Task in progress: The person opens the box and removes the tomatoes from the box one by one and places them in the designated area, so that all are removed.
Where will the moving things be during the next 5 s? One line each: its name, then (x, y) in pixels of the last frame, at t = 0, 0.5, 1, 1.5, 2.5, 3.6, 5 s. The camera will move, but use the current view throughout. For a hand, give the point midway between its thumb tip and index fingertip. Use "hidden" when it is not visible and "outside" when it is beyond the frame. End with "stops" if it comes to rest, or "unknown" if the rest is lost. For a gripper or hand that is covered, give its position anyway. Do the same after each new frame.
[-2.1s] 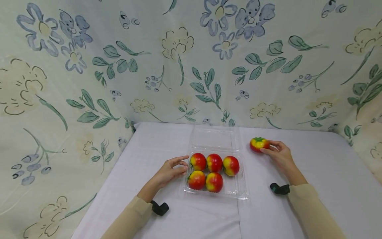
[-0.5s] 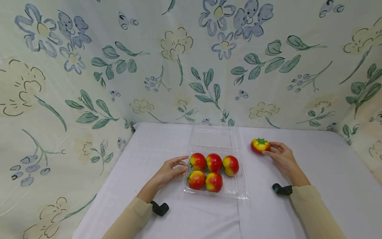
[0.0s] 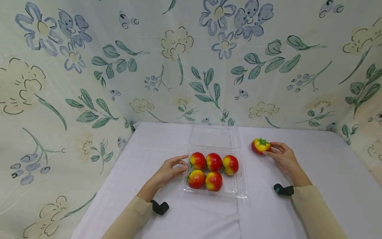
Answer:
right hand: (269, 146) (273, 147) (278, 146) (278, 145) (264, 150) (251, 159) (226, 178)

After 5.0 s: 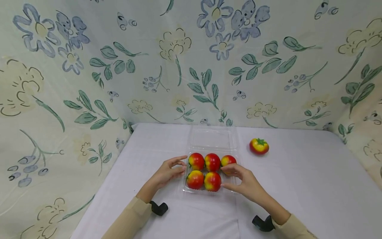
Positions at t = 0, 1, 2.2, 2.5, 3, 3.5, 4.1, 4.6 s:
red and yellow tomato: (213, 181) (213, 181) (214, 181) (215, 181) (217, 179) (220, 174) (225, 169) (231, 164)
right hand: (225, 178) (215, 181) (215, 182) (216, 181) (219, 178) (225, 173) (232, 169) (239, 164)

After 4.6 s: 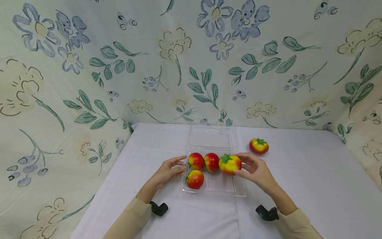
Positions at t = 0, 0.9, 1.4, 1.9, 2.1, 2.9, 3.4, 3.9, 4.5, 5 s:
red and yellow tomato: (230, 164) (243, 158) (250, 156) (257, 153) (260, 152) (271, 149) (274, 149) (277, 149) (280, 148) (281, 147)
right hand: (238, 164) (253, 159) (260, 157) (267, 154) (269, 153) (280, 150) (284, 150) (288, 150) (291, 148) (290, 146)

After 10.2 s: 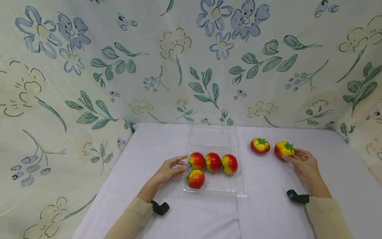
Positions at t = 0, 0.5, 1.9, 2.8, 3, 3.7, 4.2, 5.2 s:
right hand: (292, 151) (294, 150) (303, 150) (276, 153) (273, 154) (255, 161) (244, 166) (222, 173)

